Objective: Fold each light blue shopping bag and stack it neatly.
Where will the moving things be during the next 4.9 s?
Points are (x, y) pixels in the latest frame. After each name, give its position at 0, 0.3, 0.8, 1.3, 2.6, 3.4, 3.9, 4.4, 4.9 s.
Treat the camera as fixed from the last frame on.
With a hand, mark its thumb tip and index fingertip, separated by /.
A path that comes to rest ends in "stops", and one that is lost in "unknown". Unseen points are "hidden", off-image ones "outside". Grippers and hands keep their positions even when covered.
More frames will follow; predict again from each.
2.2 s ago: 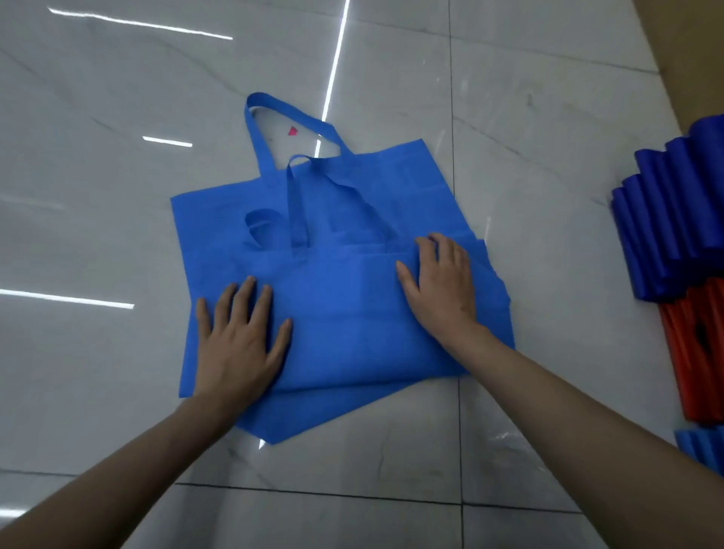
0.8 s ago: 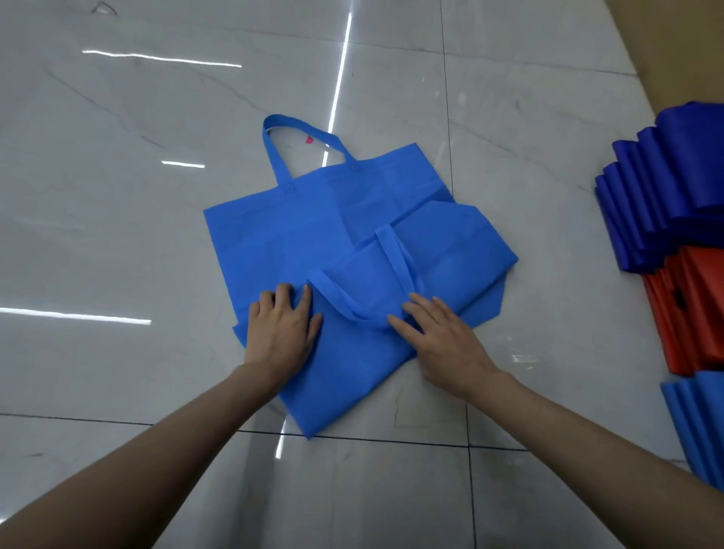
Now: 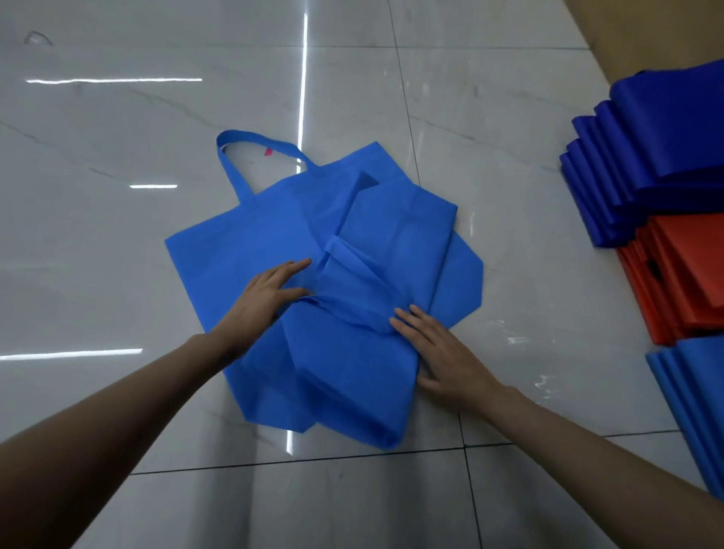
light blue shopping bag: (364, 308) (385, 251) (393, 240) (380, 284) (378, 336) (582, 360) outside outside outside
left hand: (297, 302)/(314, 277) (331, 270)/(314, 295) (345, 235)/(321, 245) (333, 296)/(312, 308) (333, 308)/(298, 289) (583, 381)/(566, 322) outside outside outside
right hand: (403, 362)/(391, 315) (418, 289)/(417, 322) (435, 252)/(434, 279) (371, 289)/(384, 260) (415, 274)/(440, 278) (696, 345)/(706, 333) outside outside outside

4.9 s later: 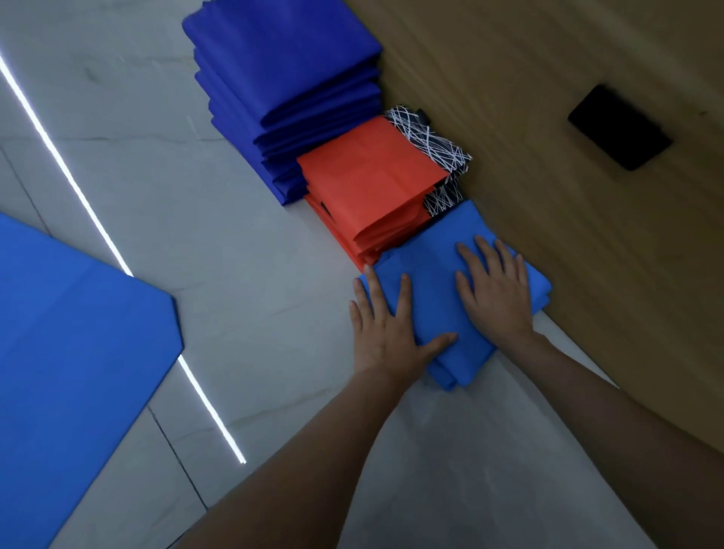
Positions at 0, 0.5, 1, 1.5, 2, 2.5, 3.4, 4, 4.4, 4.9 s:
light blue shopping bag: (447, 289) (364, 299) stops
light blue shopping bag: (57, 351) (57, 351) (56, 361) (107, 321) (96, 308) (134, 307) (144, 316) (158, 317) (142, 335) (161, 362)
left hand: (457, 332)/(402, 267) (216, 364)/(214, 342) (54, 532)/(18, 468) outside outside outside outside outside outside outside
right hand: (458, 273)/(462, 249) (303, 295)/(297, 281) (120, 443)/(115, 421) (90, 423)/(95, 423) (161, 335)/(169, 349) (120, 304)/(154, 286) (167, 259)/(201, 262) outside (76, 324)/(78, 278) (112, 359)/(118, 309)

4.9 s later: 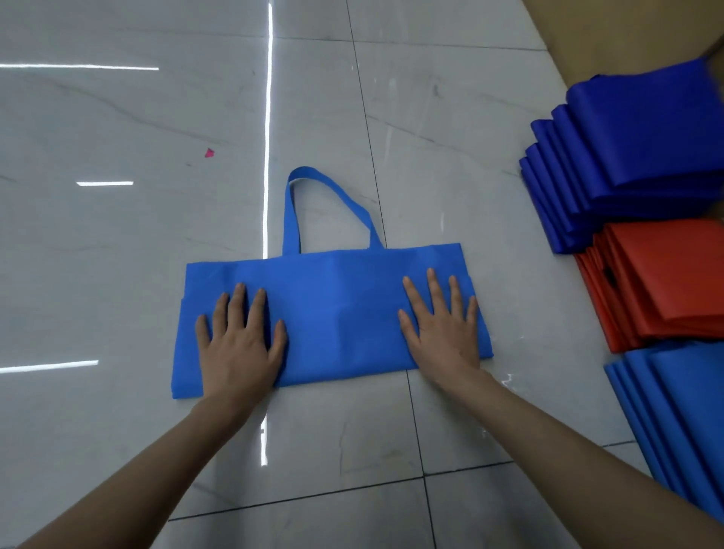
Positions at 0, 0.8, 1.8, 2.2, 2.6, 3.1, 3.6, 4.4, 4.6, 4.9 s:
light blue shopping bag: (334, 317) (346, 348) (347, 376) (349, 389) (347, 414) (350, 403) (352, 370) (307, 333) (317, 330) (328, 345)
left hand: (278, 322)/(256, 296) (290, 300)/(278, 279) (283, 322)/(271, 322) (283, 336)/(270, 341) (286, 368)/(255, 352) (296, 351)/(256, 340) (296, 314)/(260, 310) (246, 259)/(225, 295) (249, 276)/(234, 310) (253, 324)/(249, 355)
right hand: (402, 310)/(411, 273) (360, 213)/(362, 212) (387, 376)/(354, 353) (333, 304)/(332, 301) (308, 331)/(301, 333) (308, 339)/(313, 338) (325, 284)/(350, 273) (365, 262)/(380, 263) (353, 331)/(369, 328) (392, 356)/(370, 339)

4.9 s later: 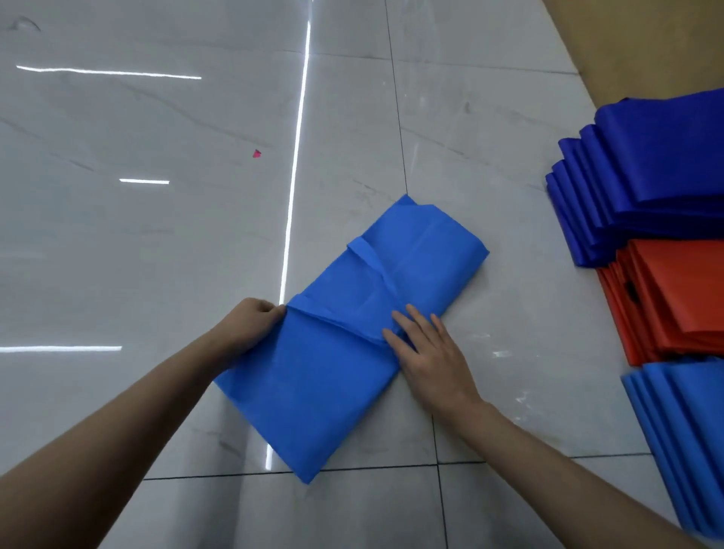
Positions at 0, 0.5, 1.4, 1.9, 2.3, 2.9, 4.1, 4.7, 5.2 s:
light blue shopping bag: (353, 334) (357, 339) (408, 251) (380, 263) (384, 262) (388, 269) (422, 273) outside outside
left hand: (287, 309)/(281, 336) (344, 318)/(354, 291) (344, 274)/(327, 307) (331, 293)/(320, 274) (351, 281)/(346, 256) (362, 287)/(355, 258) (382, 254)/(362, 215) outside outside/(700, 372)
right hand: (412, 349)/(392, 332) (425, 355)/(392, 319) (438, 277)/(422, 291) (413, 274)/(443, 272) (354, 284)/(358, 263) (380, 273)/(380, 252) (487, 277)/(490, 289) outside outside

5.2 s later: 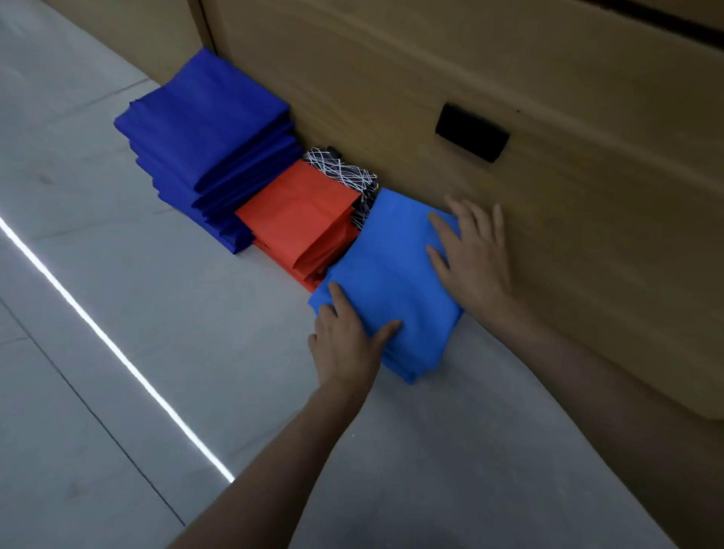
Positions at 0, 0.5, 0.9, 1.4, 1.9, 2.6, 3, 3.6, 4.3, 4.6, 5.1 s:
light blue shopping bag: (394, 277) (405, 265) (407, 265) (410, 266) (406, 264) (415, 263) stops
left hand: (400, 316)/(330, 278) (337, 348)/(344, 278) (336, 317)/(347, 261) (328, 321)/(347, 266) (328, 340)/(345, 272) (338, 338)/(370, 275) (257, 260)/(266, 211) (225, 270)/(237, 248) (180, 249)/(197, 242) (159, 223)/(166, 215) (161, 177)/(156, 98)
right hand: (435, 244)/(442, 219) (392, 387)/(423, 324) (397, 355)/(425, 314) (397, 366)/(428, 314) (412, 389)/(464, 349) (432, 349)/(462, 341) (284, 231)/(301, 193) (271, 240)/(296, 199) (282, 252)/(268, 193) (242, 235)/(271, 190) (168, 194)/(198, 140)

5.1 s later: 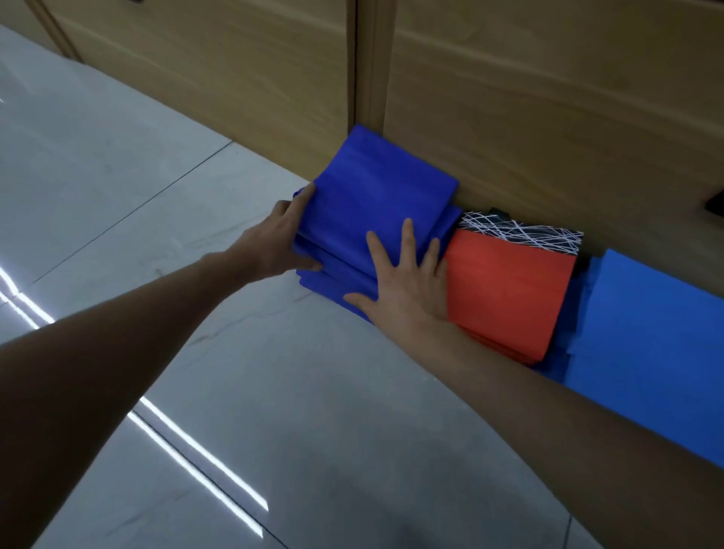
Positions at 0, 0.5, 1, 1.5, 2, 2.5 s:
stack of folded dark blue bags: (373, 217) (380, 229) (384, 230) stops
left hand: (319, 267)/(309, 182) (338, 272)/(322, 200) (327, 276)/(326, 203) (324, 281)/(325, 204) (315, 282)/(328, 206) (317, 274)/(333, 204)
right hand: (346, 291)/(371, 226) (368, 295)/(388, 237) (391, 311)/(392, 242) (391, 331)/(396, 255) (401, 336)/(414, 253) (400, 340)/(416, 267)

